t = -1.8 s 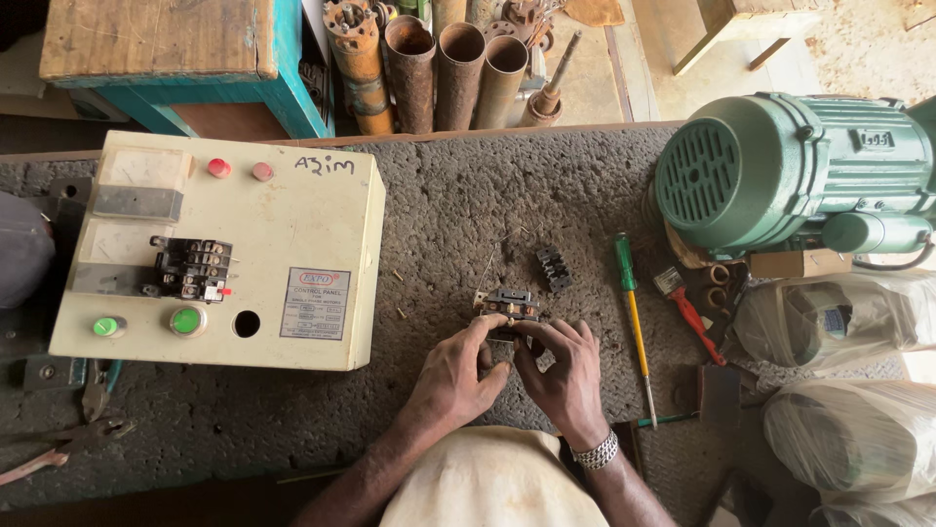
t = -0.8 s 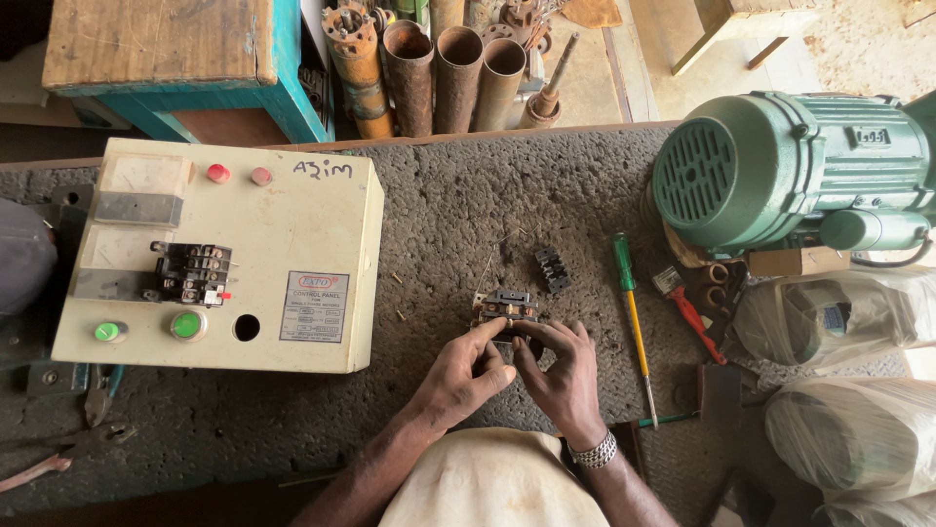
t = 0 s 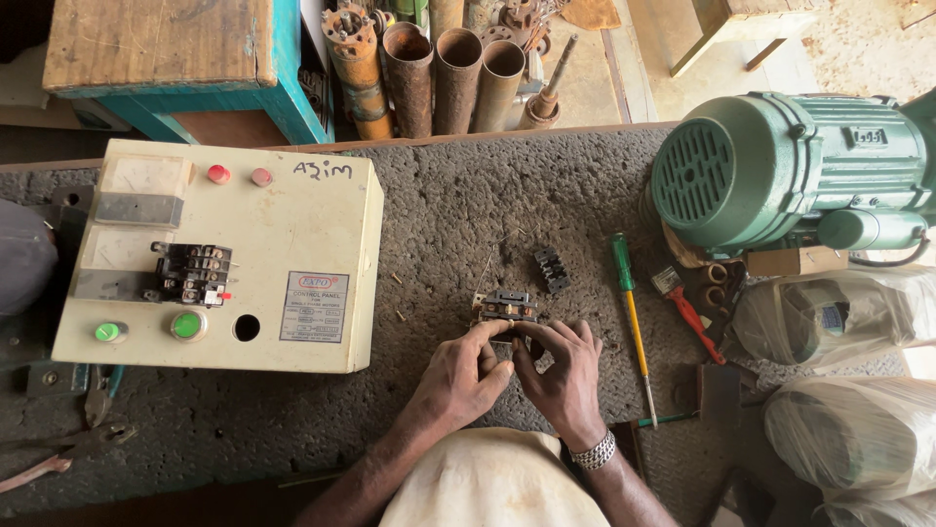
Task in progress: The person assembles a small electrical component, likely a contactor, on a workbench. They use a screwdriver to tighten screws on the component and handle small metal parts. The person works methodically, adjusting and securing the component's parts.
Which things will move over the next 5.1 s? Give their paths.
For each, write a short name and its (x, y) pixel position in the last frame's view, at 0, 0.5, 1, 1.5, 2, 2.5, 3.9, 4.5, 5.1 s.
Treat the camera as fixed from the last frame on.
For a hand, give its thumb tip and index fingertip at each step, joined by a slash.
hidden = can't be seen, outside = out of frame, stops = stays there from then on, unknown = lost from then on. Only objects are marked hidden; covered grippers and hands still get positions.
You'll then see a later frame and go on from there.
small metal contact piece: hidden hidden hidden hidden (482, 365) (502, 367) (512, 323) stops
left hand: (505, 367)/(502, 326) (503, 364)/(503, 322) (430, 317)/(419, 283) (444, 338)/(439, 335) (479, 368)/(482, 363) (496, 374)/(499, 362) (503, 349)/(498, 322) stops
right hand: (518, 348)/(518, 325) (519, 346)/(517, 327) (541, 339)/(543, 326) (571, 348)/(572, 331) (532, 363)/(529, 356) (505, 378)/(502, 360) (521, 332)/(528, 320) stops

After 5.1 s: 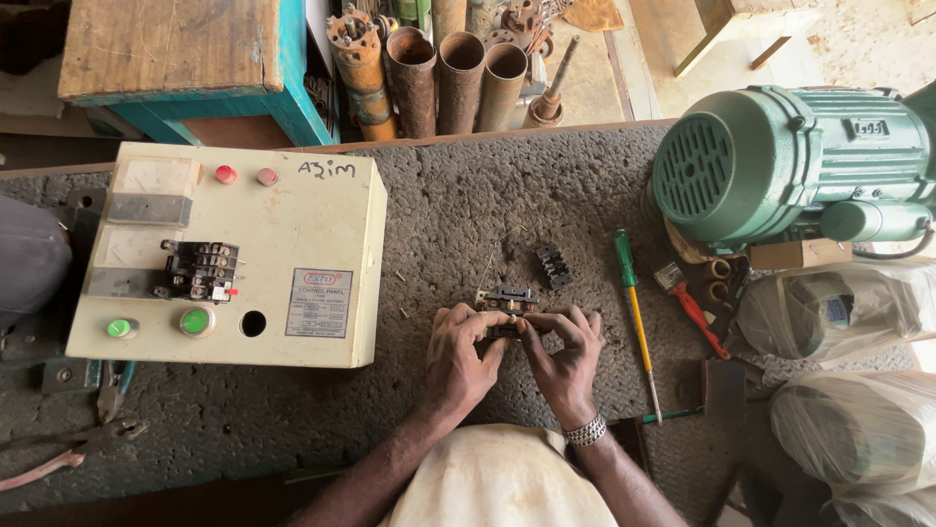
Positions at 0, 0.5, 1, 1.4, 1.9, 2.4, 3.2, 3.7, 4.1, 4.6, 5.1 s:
black contactor body: (507, 309) (508, 306) (509, 306) (510, 311) (510, 308) (512, 309) (511, 308) (510, 310) (511, 311) (507, 318) (495, 324)
left hand: (504, 343)/(502, 320) (505, 342)/(502, 318) (501, 341)/(501, 317) (503, 348)/(502, 322) (498, 340)/(504, 319) (506, 343)/(505, 320) (502, 344)/(500, 315) (502, 344)/(504, 316) (505, 345)/(506, 317) (487, 359)/(457, 308) (477, 344)/(458, 281)
right hand: (521, 324)/(528, 317) (520, 334)/(521, 319) (511, 349)/(518, 320) (529, 346)/(529, 323) (514, 350)/(518, 321) (538, 345)/(522, 320) (526, 350)/(520, 318) (527, 348)/(523, 320) (524, 351)/(523, 318) (504, 355)/(533, 287) (496, 369)/(544, 304)

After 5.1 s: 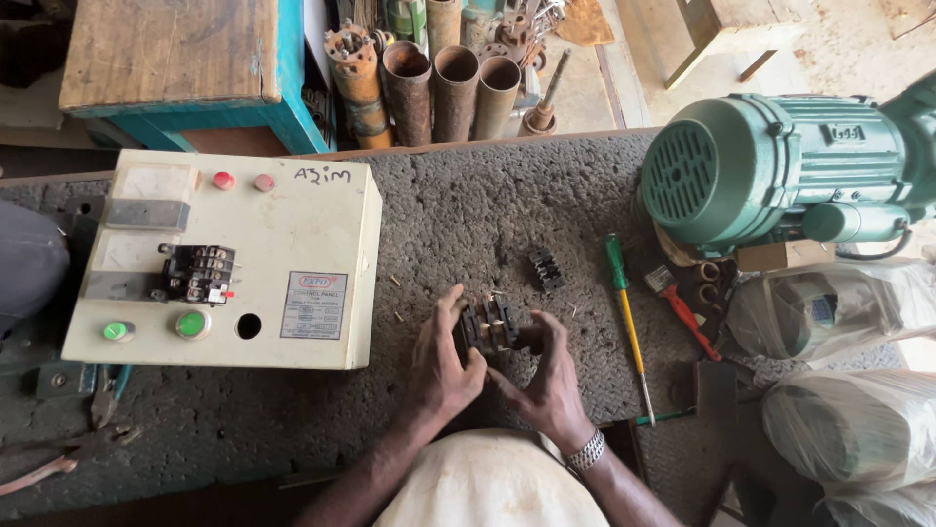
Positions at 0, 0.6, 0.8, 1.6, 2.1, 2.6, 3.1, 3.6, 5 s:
black and white contactor cover: (546, 269) (546, 269) (546, 269) (567, 266) (518, 327) (490, 318) stops
left hand: (471, 347)/(453, 283) (472, 361)/(482, 322) (473, 360)/(482, 325) (446, 367)/(436, 331) (454, 353)/(446, 325) (478, 334)/(451, 287) (479, 336)/(452, 293) (475, 344)/(468, 304) (480, 341)/(476, 311)
right hand: (490, 371)/(536, 306) (498, 381)/(506, 322) (497, 388)/(509, 320) (555, 281)/(570, 255) (514, 346)/(539, 302) (496, 341)/(498, 299) (496, 342)/(495, 300) (500, 343)/(496, 305) (507, 328)/(503, 297)

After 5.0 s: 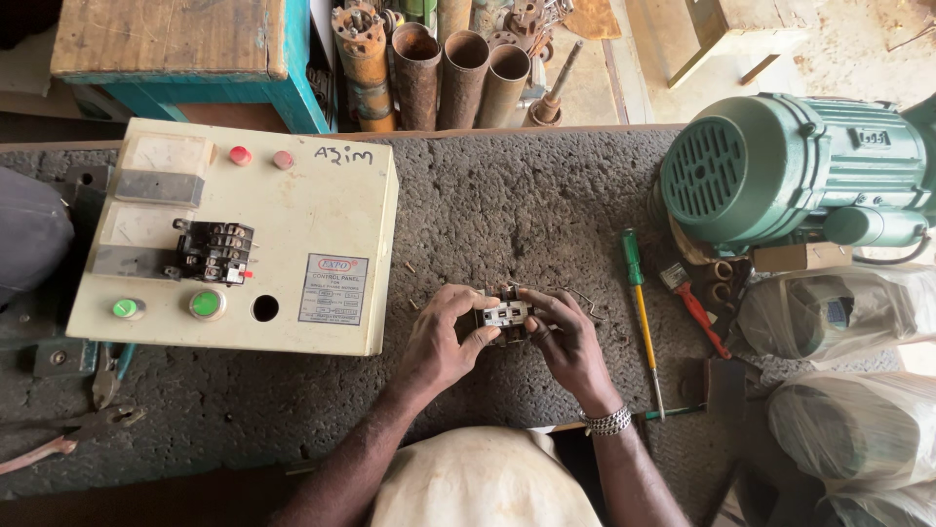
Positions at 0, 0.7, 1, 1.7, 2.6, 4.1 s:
left hand: (497, 333)/(493, 302) (500, 332)/(493, 303) (500, 335)/(493, 306) (499, 333)/(493, 304) (498, 331)/(493, 297) (437, 362)/(434, 334)
right hand: (525, 320)/(521, 289) (526, 327)/(521, 296) (527, 330)/(527, 300) (491, 359)/(510, 308) (574, 369)/(572, 356) (413, 267)/(412, 279)

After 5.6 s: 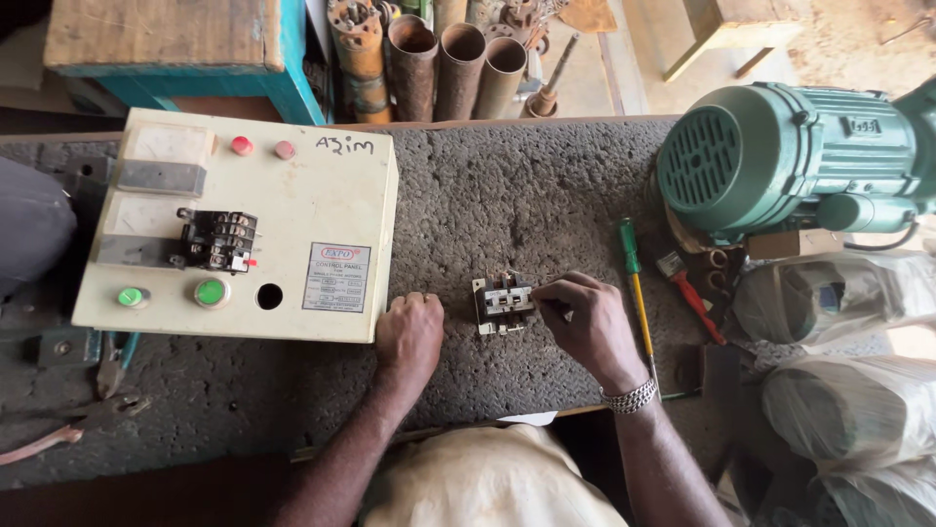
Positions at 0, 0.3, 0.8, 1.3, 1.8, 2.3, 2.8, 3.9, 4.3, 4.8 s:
black contactor body: (502, 312) (502, 312) (510, 306) (506, 303) (504, 294) (503, 286) (512, 287) (508, 297) (507, 325) (507, 337)
black and white contactor cover: (507, 300) (507, 300) (513, 298) (509, 297) (508, 301) (513, 300) (520, 308) (555, 320) (560, 363) (557, 376)
left hand: (424, 316)/(423, 314) (446, 300)/(447, 291) (480, 289)/(477, 282) (476, 296)/(478, 298) (498, 324)/(487, 285) (500, 321)/(492, 285) (504, 332)/(500, 289) (502, 310)/(477, 296) (501, 364)/(492, 352) (504, 372)/(490, 365)
right hand: (539, 303)/(536, 296) (535, 304)/(536, 296) (544, 298)/(540, 290) (538, 296)/(535, 287) (563, 295)/(560, 290) (548, 343)/(545, 330) (542, 349)/(543, 327) (545, 343)/(554, 297) (555, 393)/(557, 334) (553, 404)/(556, 346)

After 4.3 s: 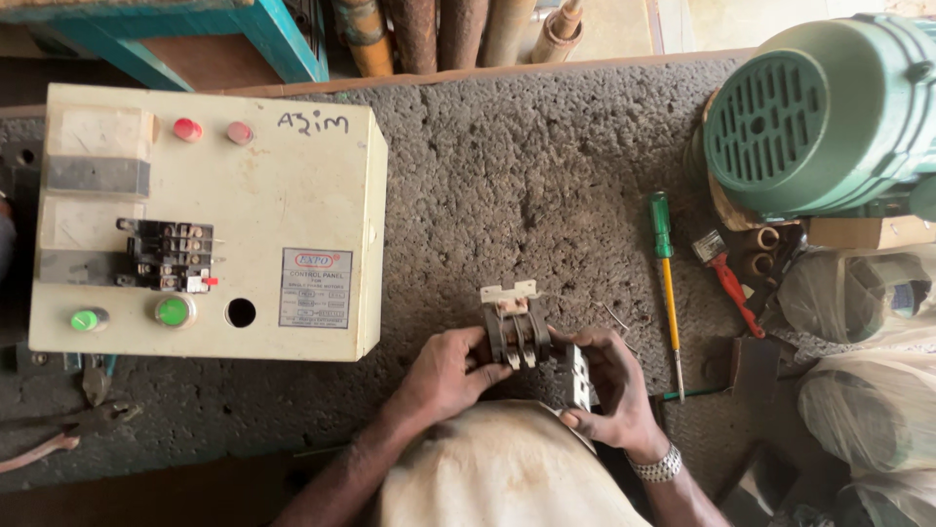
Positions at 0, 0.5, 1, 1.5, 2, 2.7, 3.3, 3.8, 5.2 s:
black contactor body: (516, 328) (515, 341) (516, 325) (514, 299) (516, 272) (512, 280) (510, 302) stops
black and white contactor cover: (575, 378) (570, 391) (571, 380) (562, 362) (585, 317) (574, 345) (550, 297) (526, 289) (519, 286)
left hand: (508, 372)/(499, 355) (511, 383)/(496, 370) (511, 367)/(499, 352) (505, 322)/(477, 326) (493, 259)/(479, 280) (495, 281)/(476, 300) (519, 281)/(512, 276) (498, 303)/(499, 262) (500, 300)/(498, 262)
right hand: (567, 420)/(572, 343) (564, 430)/(571, 355) (561, 421)/(569, 346) (551, 406)/(561, 327) (599, 358)/(578, 285) (576, 392)/(564, 306) (552, 323)/(528, 261) (545, 316)/(533, 273) (539, 304)/(540, 267)

